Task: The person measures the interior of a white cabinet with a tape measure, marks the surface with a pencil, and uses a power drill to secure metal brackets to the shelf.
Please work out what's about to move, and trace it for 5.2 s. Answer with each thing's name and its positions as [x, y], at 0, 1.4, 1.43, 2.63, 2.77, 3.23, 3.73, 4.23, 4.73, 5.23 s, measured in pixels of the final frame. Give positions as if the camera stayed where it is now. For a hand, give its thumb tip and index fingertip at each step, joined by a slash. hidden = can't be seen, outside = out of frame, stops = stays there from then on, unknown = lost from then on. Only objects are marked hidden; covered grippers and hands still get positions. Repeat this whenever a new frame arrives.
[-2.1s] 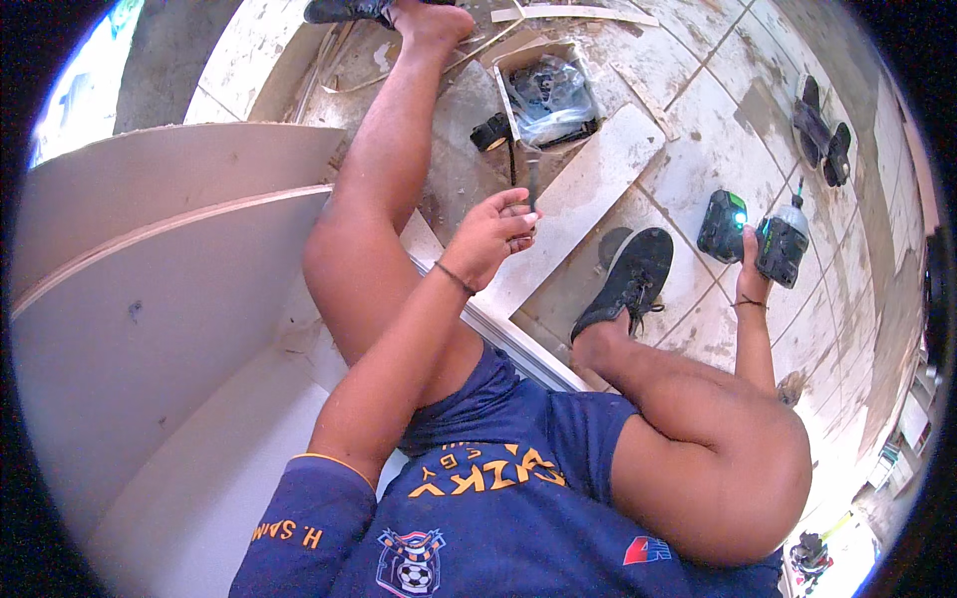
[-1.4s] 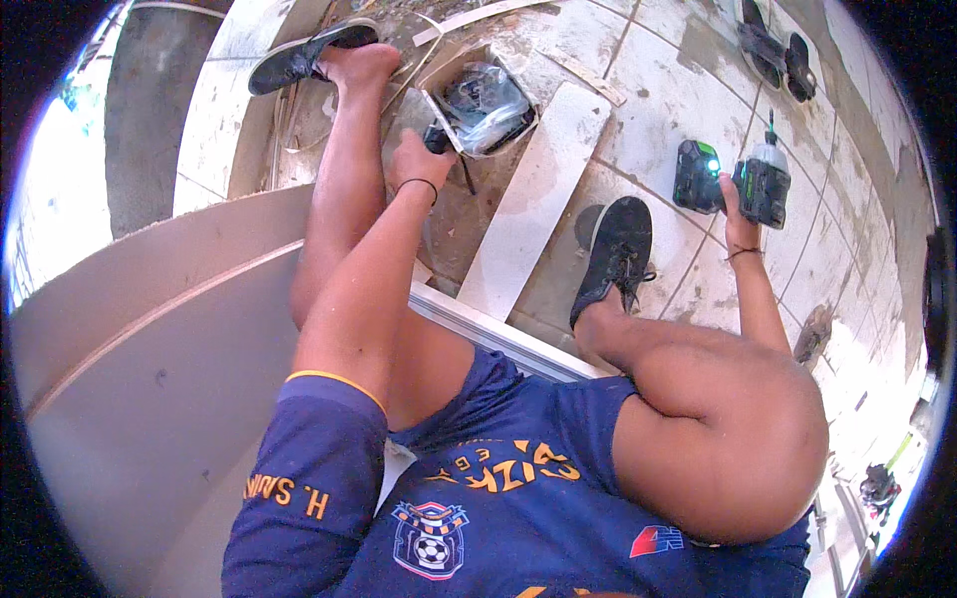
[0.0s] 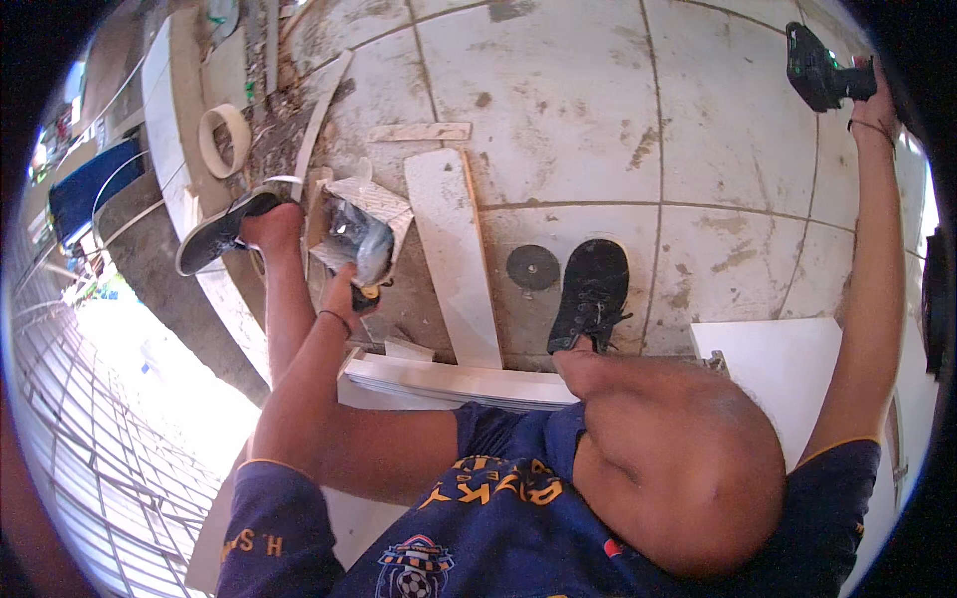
small cardboard box of hardware: [359, 230] [407, 42] [406, 38] hidden hidden hidden hidden hidden [887, 326] [858, 351]
black and yellow tape measure: [365, 296] [342, 163] [343, 163] hidden hidden hidden hidden hidden [889, 278] [868, 297]
white door panel with hinges: [770, 374] [770, 374] [770, 374] [756, 417] [761, 420] [766, 458] [803, 523] [815, 535] [836, 565] hidden
left hand: [353, 260]/[364, 267] [328, 108]/[351, 117] [328, 108]/[352, 117] unknown
right hand: [840, 144]/[844, 142] [849, 213]/[862, 216] [851, 243]/[865, 248] [819, 333]/[830, 340] [822, 333]/[829, 340] [842, 350]/[848, 356] outside [690, 575]/[670, 572] [711, 564]/[708, 552] outside

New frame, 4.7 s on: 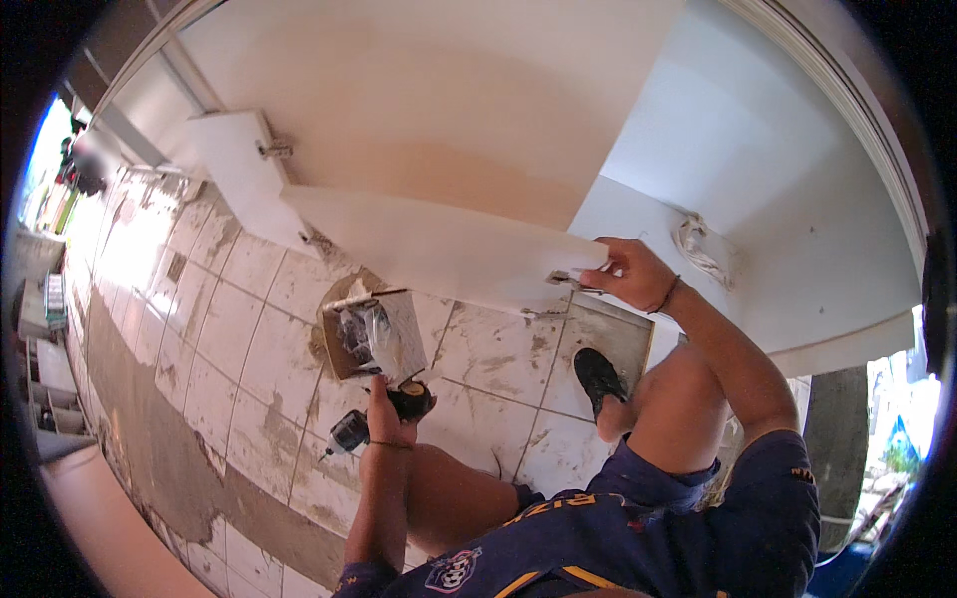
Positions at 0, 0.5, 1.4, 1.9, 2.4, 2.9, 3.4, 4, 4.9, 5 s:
small cardboard box of hardware: [374, 335] [408, 321] [407, 328] [405, 327] [403, 334] [399, 338] [396, 342] [396, 339] [379, 340] [383, 338]
black and yellow tape measure: [410, 398] [434, 390] [423, 395] [415, 391] [412, 391] [409, 392] [409, 394] [414, 395] [401, 391] [404, 390]
white door panel with hinges: [441, 251] [468, 284] [468, 284] [468, 284] [468, 284] [468, 284] [468, 284] [468, 284] [571, 236] [623, 251]
large white sliding door: hidden hidden [655, 181] [740, 231] [726, 221] [731, 229] [745, 214] [765, 240] stops
left hand: [379, 372]/[396, 368] [411, 364]/[422, 360] [398, 365]/[420, 363] [386, 356]/[414, 361] [385, 356]/[415, 363] [386, 358]/[409, 363] [383, 360]/[411, 369] [386, 360]/[413, 366] [380, 361]/[400, 365] [376, 360]/[399, 364]
right hand: [584, 275]/[579, 260] [679, 99]/[665, 76] [766, 119]/[743, 120] [750, 178]/[792, 153] [793, 212]/[835, 205] [758, 190]/[817, 170] [750, 129]/[816, 117] [716, 175]/[761, 132] [709, 242]/[697, 200] [742, 261]/[734, 220]

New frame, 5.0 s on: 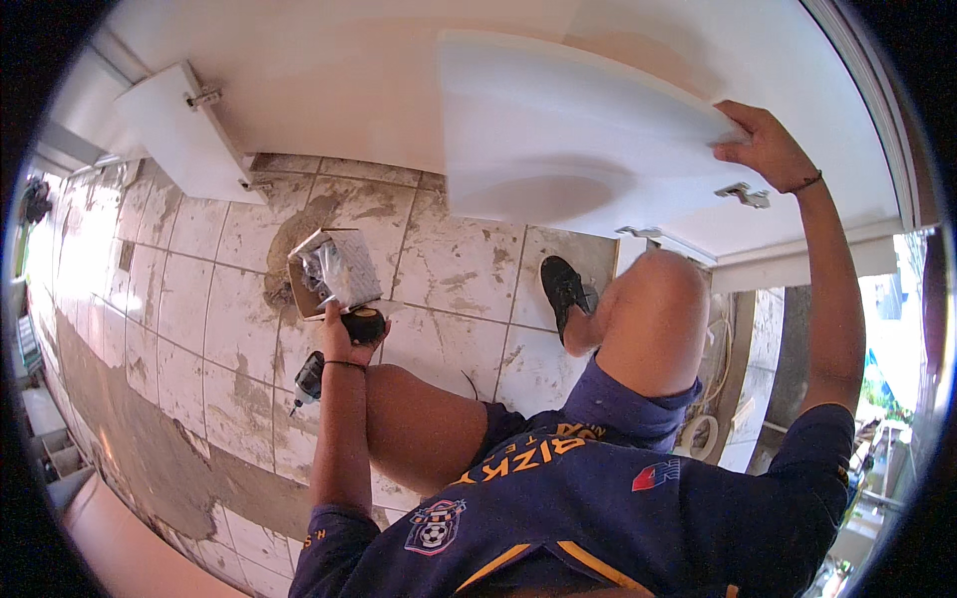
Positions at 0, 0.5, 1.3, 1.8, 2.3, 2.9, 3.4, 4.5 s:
small cardboard box of hardware: [333, 272] [335, 276] [344, 267] [335, 300] [371, 323] [371, 339] [251, 354] [231, 377]
black and yellow tape measure: [363, 324] [360, 329] [377, 318] [362, 362] [396, 392] [420, 404] [318, 403] [259, 409]
white door panel with hinges: [583, 142] [684, 209] [683, 207] [683, 196] [721, 143] stops
white door panel with hinges: [187, 138] [187, 138] [187, 138] [187, 138] [187, 138] [177, 138] [179, 142] [170, 167]
left hand: [329, 297]/[354, 297] [335, 303]/[356, 304] [346, 296]/[364, 297] [331, 330]/[351, 326] [375, 364]/[388, 369] [386, 383]/[402, 384] [276, 394]/[298, 385] [239, 394]/[253, 399]
right hand: [717, 156]/[705, 115] [772, 241]/[772, 212] [767, 205]/[784, 177] [749, 175]/[776, 153] [335, 131]/[315, 112] [192, 83]/[178, 68] [177, 88]/[173, 78] [162, 130]/[167, 102]

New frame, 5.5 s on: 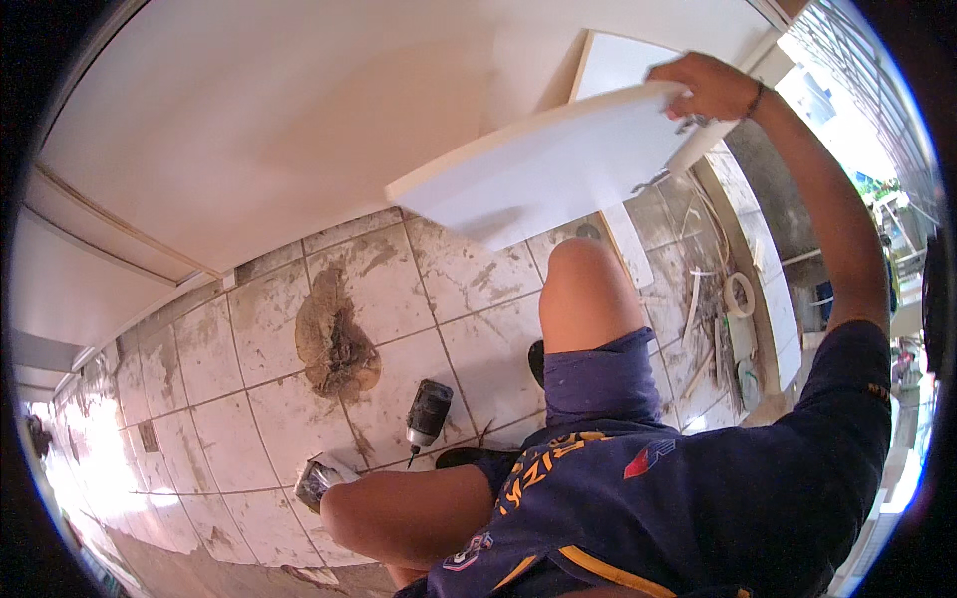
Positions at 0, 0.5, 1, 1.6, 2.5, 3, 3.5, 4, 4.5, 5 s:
small cardboard box of hardware: [321, 481] [332, 487] [337, 463] [332, 478] stops
black and yellow tape measure: hidden hidden hidden [326, 539] [315, 487] [308, 470] [311, 189] outside outside [534, 97]
black pencil: hidden hidden hidden [320, 572] [286, 518] [270, 498] [249, 228] outside outside [454, 7]
white door panel with hinges: [621, 67] [621, 67] [621, 67] [621, 67] [621, 67] [621, 67] [621, 67] [621, 67] [754, 26] [734, 23]
white door panel with hinges: [546, 164] [604, 149] [613, 134] [583, 131] [634, 109] [642, 99] [630, 107] [635, 116] stops
left hand: [335, 478]/[351, 472] [347, 495]/[357, 481] [355, 498]/[363, 492] [301, 555]/[308, 541] [272, 490]/[288, 475] [267, 463]/[275, 457] [311, 148]/[254, 137] outside outside [545, 98]/[524, 64]
right hand: [673, 117]/[652, 84] [712, 119]/[699, 89] [698, 91]/[697, 83] [661, 72]/[659, 53] outside [574, 56]/[571, 31] [597, 77]/[611, 43] [613, 100]/[635, 61] [624, 112]/[648, 75] [623, 110]/[637, 75]

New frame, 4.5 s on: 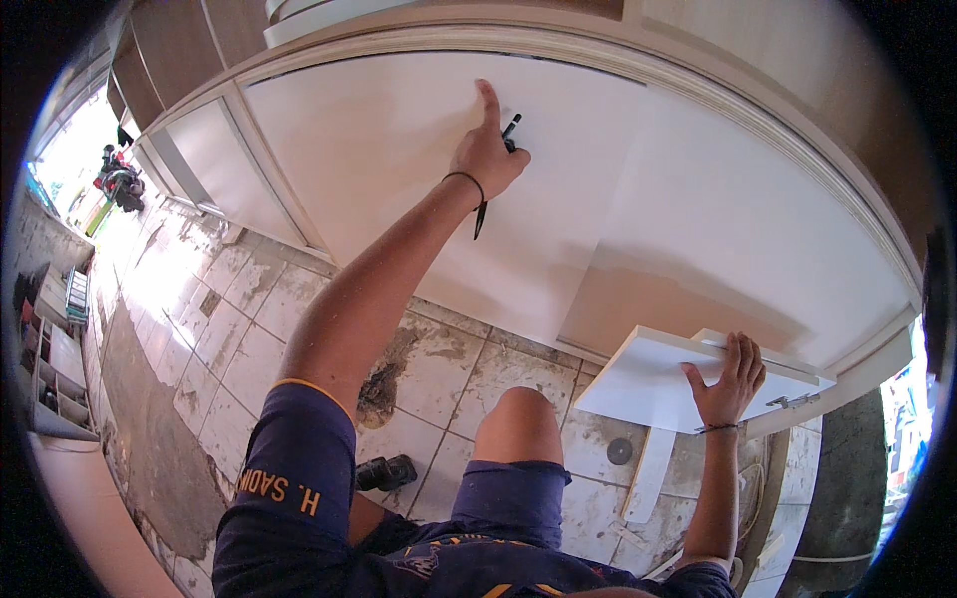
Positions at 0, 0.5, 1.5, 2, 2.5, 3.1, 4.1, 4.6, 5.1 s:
black and yellow tape measure: [508, 145] [597, 316] [645, 364] [643, 359] [667, 368] hidden hidden hidden hidden
black pencil: [511, 126] [567, 199] [655, 351] [654, 344] [680, 354] [690, 381] [671, 397] [686, 370] [678, 336]
white door panel with hinges: [770, 356] [761, 342] [741, 320] [732, 312] [711, 322] [691, 348] [665, 343] [704, 340] [666, 344]
white door panel with hinges: [680, 381] [688, 378] [695, 371] [703, 374] [681, 377] [695, 393] [681, 405] [698, 402] [672, 399]
large white sliding door: [441, 187] [441, 187] [441, 187] [441, 187] [441, 187] [441, 187] [499, 214] [634, 246] [634, 246]
left hand: [516, 153]/[475, 84] [605, 322]/[609, 279] [664, 375]/[660, 332] [661, 370]/[657, 327] [665, 383]/[677, 328] [665, 399]/[689, 358] [650, 403]/[666, 349] [658, 379]/[670, 330] [661, 359]/[666, 300]
right hand: [690, 363]/[736, 334] [691, 361]/[725, 330] [532, 157]/[518, 125] [713, 301]/[725, 285] [698, 362]/[711, 344] [707, 343]/[711, 330] [618, 178]/[599, 131] [698, 402]/[733, 356] [715, 361]/[742, 335]

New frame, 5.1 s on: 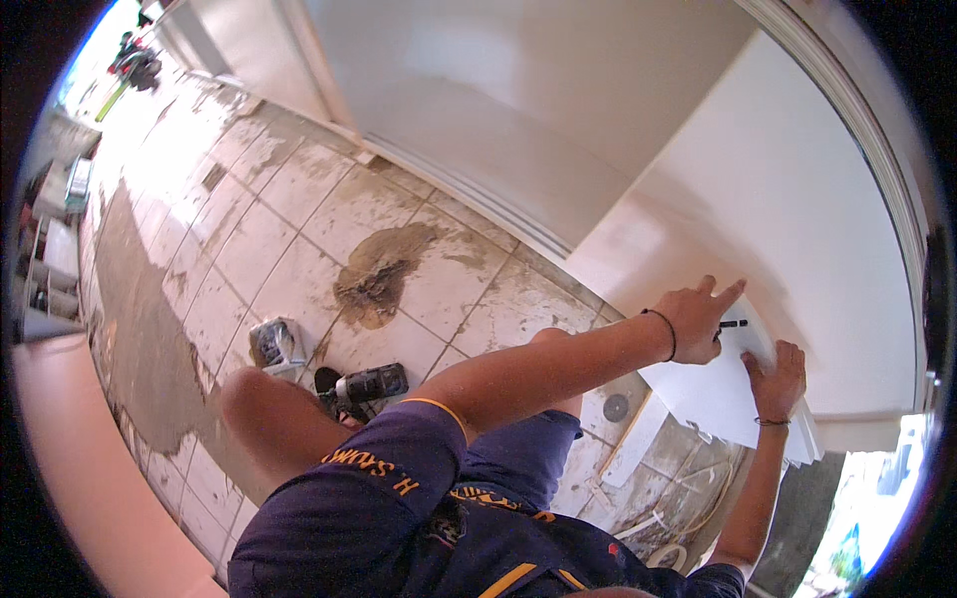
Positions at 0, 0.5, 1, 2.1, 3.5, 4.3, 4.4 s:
black and green cordless drill: [372, 384] [372, 384] [372, 384] [376, 381] [240, 260] [259, 240] [282, 219]
small cardboard box of hardware: [277, 345] [277, 345] [277, 345] [281, 354] [278, 314] [270, 281] [270, 279]
black and yellow tape measure: hidden [546, 322] [426, 382] hidden [280, 335] [288, 303] [288, 306]
black pencil: [731, 324] [550, 300] [411, 340] hidden hidden hidden hidden
white door panel with hinges: [766, 351] [785, 310] [774, 294] hidden hidden hidden hidden
white door panel with hinges: [710, 389] [703, 362] [698, 355] [580, 343] hidden hidden hidden
left hand: [709, 342]/[730, 282] [553, 337]/[559, 293] [441, 359]/[438, 339] [282, 366]/[286, 377] [276, 327]/[282, 331] [275, 288]/[281, 291] [272, 290]/[279, 294]
right hand: [747, 359]/[778, 345] [761, 319]/[791, 298] [760, 311]/[790, 294] [401, 394]/[381, 363] [247, 250]/[227, 237] [268, 230]/[251, 222] [288, 215]/[273, 207]

